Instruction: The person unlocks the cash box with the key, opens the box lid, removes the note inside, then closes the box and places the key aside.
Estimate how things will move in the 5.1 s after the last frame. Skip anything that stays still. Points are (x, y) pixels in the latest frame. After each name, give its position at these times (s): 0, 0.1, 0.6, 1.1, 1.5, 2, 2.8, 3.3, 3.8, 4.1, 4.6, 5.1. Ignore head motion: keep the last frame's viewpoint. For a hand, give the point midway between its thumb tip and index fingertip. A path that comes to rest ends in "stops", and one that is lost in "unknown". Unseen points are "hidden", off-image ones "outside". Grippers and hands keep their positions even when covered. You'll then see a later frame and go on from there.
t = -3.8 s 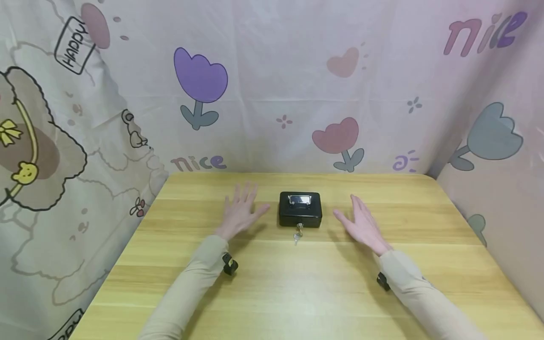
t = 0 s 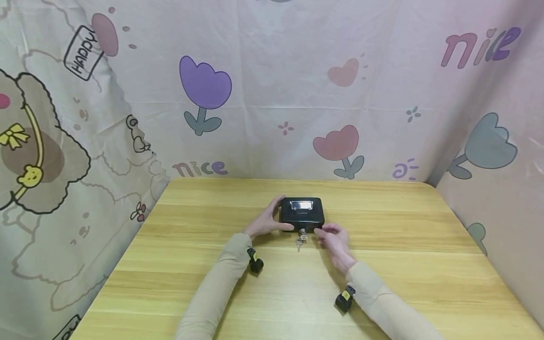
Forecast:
right hand: (312, 231) (314, 229) (317, 216) (317, 214) (318, 215) (319, 214) (318, 207) (318, 197) stops

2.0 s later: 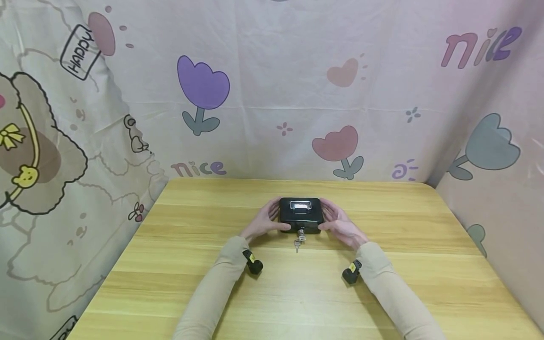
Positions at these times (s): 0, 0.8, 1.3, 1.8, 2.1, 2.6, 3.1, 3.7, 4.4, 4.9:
left hand: (280, 213) (280, 204) (275, 197) (276, 197) (276, 197) (277, 200) (282, 208) (283, 215) stops
right hand: (317, 215) (317, 208) (317, 198) (318, 195) (316, 195) (316, 196) (316, 197) (306, 206) (297, 215) (294, 220)

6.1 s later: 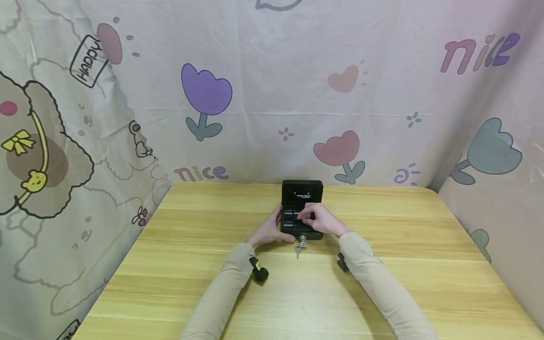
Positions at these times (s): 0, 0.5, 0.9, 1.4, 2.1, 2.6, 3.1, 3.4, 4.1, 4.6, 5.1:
black coin tray: (301, 220) (303, 217) (313, 218) (329, 216) (345, 215) (345, 217) stops
right hand: (296, 222) (299, 220) (310, 220) (326, 220) (344, 220) (344, 220) (344, 221) (344, 221) (342, 220) (324, 217) (298, 218)

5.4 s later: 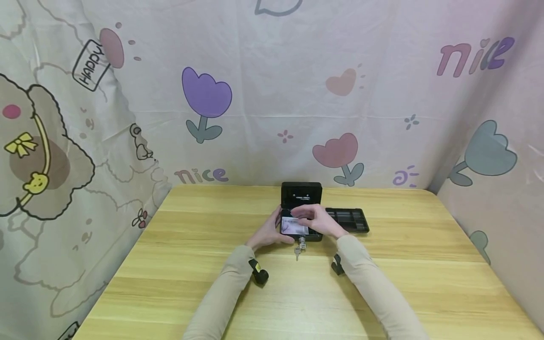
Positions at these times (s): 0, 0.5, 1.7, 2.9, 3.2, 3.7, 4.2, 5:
purple folded banknote: (294, 226) (294, 227) (295, 226) (301, 223) (305, 220) (322, 227) (343, 240) (346, 250)
right hand: (290, 219) (288, 222) (288, 222) (291, 214) (296, 210) (313, 218) (334, 233) (335, 242)

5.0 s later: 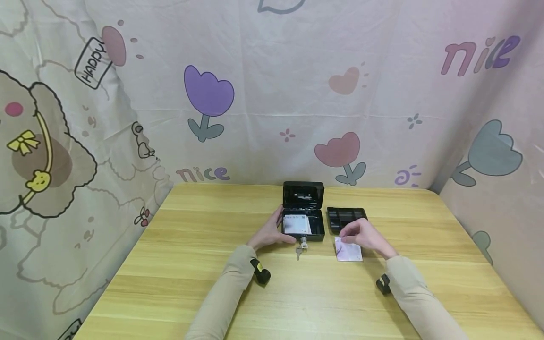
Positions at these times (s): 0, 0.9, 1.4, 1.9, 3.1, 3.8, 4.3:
right hand: (337, 242) (338, 241) (339, 239) (337, 238) (319, 230) (301, 220) (293, 220)

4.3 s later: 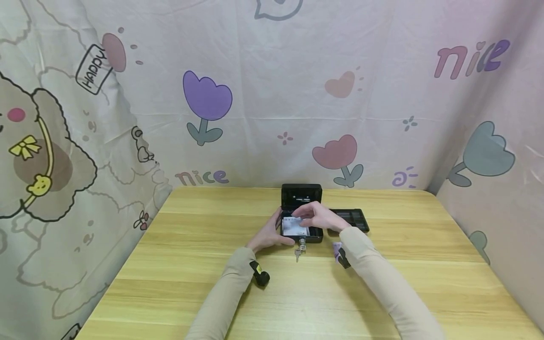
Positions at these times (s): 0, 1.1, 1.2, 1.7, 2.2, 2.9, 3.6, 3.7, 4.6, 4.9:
pale blue folded banknote: (295, 227) (295, 227) (295, 227) (294, 228) (296, 227) (299, 226) (298, 221) (298, 221) (314, 222) (325, 228)
right hand: (291, 221) (287, 224) (287, 224) (285, 223) (285, 219) (287, 219) (289, 210) (290, 210) (305, 210) (315, 215)

